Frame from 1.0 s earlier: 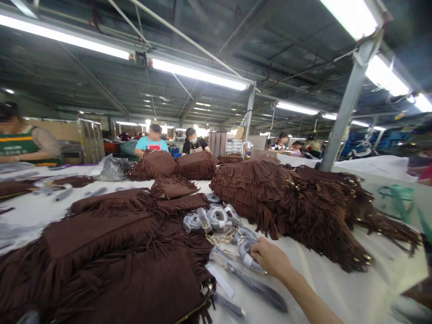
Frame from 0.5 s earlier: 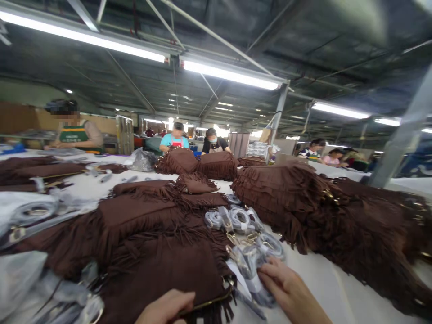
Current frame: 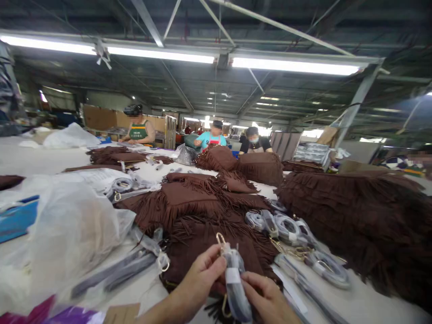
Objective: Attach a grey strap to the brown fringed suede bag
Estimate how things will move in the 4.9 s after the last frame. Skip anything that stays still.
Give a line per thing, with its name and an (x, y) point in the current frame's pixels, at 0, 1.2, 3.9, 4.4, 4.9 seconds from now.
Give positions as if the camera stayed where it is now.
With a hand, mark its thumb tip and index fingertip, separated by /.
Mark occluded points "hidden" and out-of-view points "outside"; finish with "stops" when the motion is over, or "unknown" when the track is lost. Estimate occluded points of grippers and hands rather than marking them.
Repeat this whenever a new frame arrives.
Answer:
coiled grey strap: (235, 283) (223, 280) (225, 290) hidden hidden
brown fringed suede bag: (215, 253) (215, 253) (215, 253) (215, 253) (232, 256)
left hand: (229, 260)/(233, 250) (224, 269)/(227, 271) (224, 269)/(228, 280) (223, 296)/(225, 272) (181, 250)/(180, 257)
right hand: (235, 278)/(233, 294) (243, 271)/(235, 276) unknown

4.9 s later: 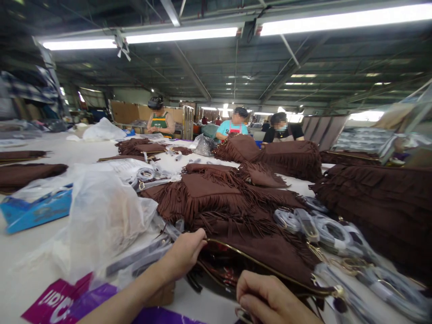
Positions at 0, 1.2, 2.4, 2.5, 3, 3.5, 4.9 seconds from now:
brown fringed suede bag: (260, 257) (256, 248) (260, 253) (260, 253) (260, 252) (257, 247) (253, 247)
left hand: (203, 243)/(203, 251) (201, 248)/(206, 257) (203, 257)/(211, 259) (203, 257)/(211, 259) (205, 254)/(211, 260) (213, 266)/(215, 279) (218, 280)/(222, 288)

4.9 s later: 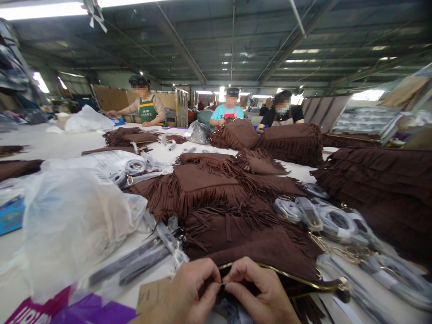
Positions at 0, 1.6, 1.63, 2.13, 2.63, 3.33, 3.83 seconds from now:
brown fringed suede bag: (253, 250) (247, 251) (249, 251) (247, 257) (234, 260) (234, 262) (234, 256)
left hand: (214, 286)/(218, 297) (209, 264)/(221, 269) (209, 263)/(221, 270) (171, 250)/(180, 257) (163, 271)/(179, 284) outside (288, 316)/outside
right hand: (229, 284)/(229, 290) (268, 287)/(256, 273) (269, 286)/(254, 270) (252, 319)/(237, 298) (242, 311)/(234, 316) (342, 282)/(353, 311) (338, 306)/(305, 277)

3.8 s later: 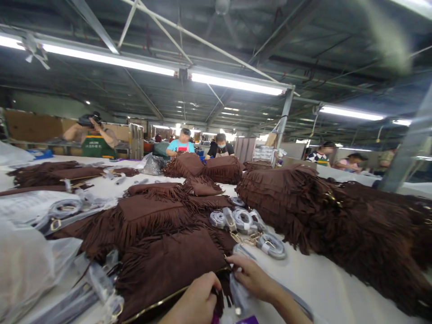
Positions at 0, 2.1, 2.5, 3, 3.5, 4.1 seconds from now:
brown fringed suede bag: (172, 268) (195, 277) (134, 215) (65, 146) (60, 168) (60, 168)
brown fringed suede bag: hidden (167, 231) (167, 231) (167, 231) (167, 231) (175, 225)
left hand: (209, 299)/(220, 298) outside unknown

